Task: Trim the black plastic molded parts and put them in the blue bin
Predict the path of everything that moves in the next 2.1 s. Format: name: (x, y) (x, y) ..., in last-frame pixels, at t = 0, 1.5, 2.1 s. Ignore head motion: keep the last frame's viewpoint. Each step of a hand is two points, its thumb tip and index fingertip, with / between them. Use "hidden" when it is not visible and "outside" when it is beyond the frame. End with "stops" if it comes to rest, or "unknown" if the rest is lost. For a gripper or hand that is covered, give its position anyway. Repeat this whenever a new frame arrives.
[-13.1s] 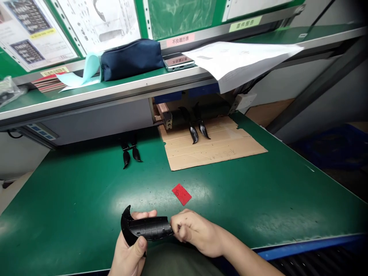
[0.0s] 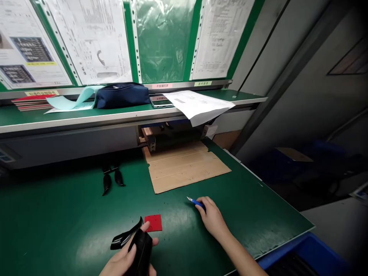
blue craft knife: (199, 204) hidden (173, 216)
right hand: (197, 204)/(196, 204) (153, 245)/(157, 260) (140, 263)/(152, 243)

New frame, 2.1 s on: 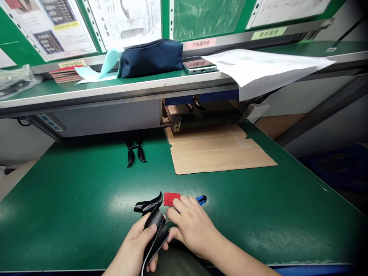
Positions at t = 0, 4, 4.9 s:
blue craft knife: (199, 201) (189, 204) (178, 201)
curved black plastic part: (154, 239) hidden (124, 194)
right hand: (163, 235)/(174, 220) (137, 232)/(156, 224) (183, 181)/(171, 198)

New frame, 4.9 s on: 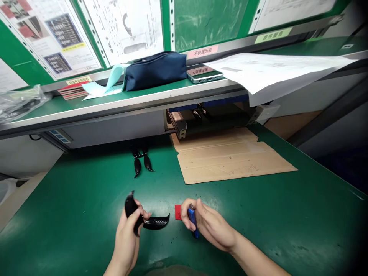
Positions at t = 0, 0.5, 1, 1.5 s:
blue craft knife: (193, 221) (214, 235) (211, 231) hidden
curved black plastic part: (133, 212) (152, 222) (131, 260) (132, 264)
curved black plastic part: (156, 222) (154, 234) (152, 252) (155, 260)
left hand: (140, 208)/(143, 206) (159, 228)/(160, 218) (145, 258)/(146, 236) (148, 269)/(147, 242)
right hand: (197, 198)/(184, 217) (177, 251)/(178, 234) (169, 261)/(182, 256) outside/(186, 268)

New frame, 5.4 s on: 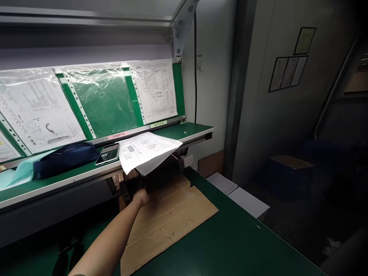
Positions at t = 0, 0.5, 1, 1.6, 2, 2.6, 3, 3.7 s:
sprue of black molded parts: hidden (97, 261) outside outside outside outside outside hidden
left hand: (151, 191)/(149, 182) outside outside outside outside outside outside unknown

